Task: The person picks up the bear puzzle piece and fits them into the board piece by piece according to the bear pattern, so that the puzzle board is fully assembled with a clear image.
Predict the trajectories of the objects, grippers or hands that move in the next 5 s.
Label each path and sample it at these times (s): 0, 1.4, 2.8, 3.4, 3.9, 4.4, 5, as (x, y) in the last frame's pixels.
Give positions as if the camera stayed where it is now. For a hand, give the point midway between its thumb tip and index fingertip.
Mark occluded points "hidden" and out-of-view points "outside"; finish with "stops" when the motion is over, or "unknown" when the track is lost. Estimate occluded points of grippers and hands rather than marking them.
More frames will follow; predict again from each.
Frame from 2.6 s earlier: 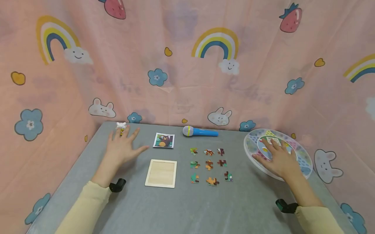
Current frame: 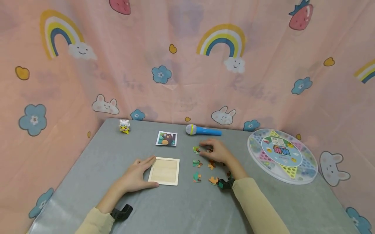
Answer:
light green corner puzzle piece: (196, 150) (197, 150) (179, 148) (168, 151) (162, 159) (160, 162) (159, 162)
right hand: (204, 148) (203, 149) (187, 147) (175, 152) (168, 159) stops

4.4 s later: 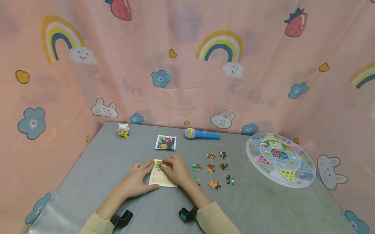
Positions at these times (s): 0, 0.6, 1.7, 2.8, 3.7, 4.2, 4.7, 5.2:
right hand: (167, 164) (165, 163) (166, 165) (217, 149) (217, 155) stops

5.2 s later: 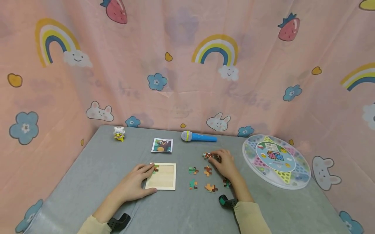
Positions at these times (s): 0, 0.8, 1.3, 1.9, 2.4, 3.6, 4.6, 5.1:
bear face puzzle piece: (207, 155) (200, 149) (185, 153) (167, 158) (165, 163) (164, 167) stops
right hand: (215, 155) (206, 149) (191, 153) (174, 158) (170, 163) (169, 167) (169, 168) (173, 163)

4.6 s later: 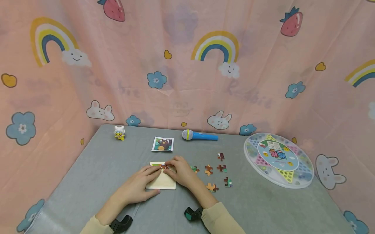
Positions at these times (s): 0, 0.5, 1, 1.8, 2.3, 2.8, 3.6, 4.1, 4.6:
right hand: (170, 167) (173, 162) (198, 156) (229, 153) stops

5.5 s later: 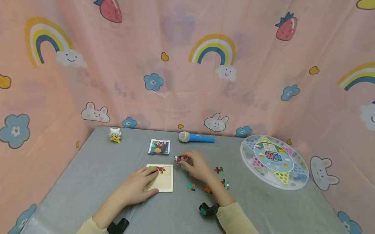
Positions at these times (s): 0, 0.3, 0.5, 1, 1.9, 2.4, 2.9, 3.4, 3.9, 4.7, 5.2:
dark brown corner puzzle piece: (178, 159) (169, 163) (167, 166) (167, 169) stops
right hand: (185, 159) (176, 162) (174, 165) (174, 168) (174, 169) (174, 169) (175, 167) (187, 156) (201, 164) (198, 172) (197, 172)

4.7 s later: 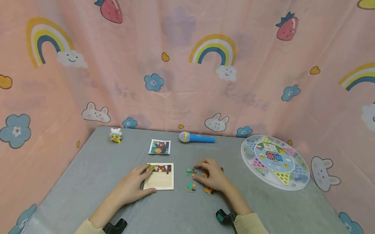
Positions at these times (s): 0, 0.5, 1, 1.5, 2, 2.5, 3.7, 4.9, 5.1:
teal and green edge puzzle piece: (192, 172) (191, 172) (191, 172) (191, 171) (190, 166) (173, 163) (153, 174) stops
right hand: (198, 172) (198, 172) (197, 172) (198, 170) (196, 166) (180, 163) (160, 174) stops

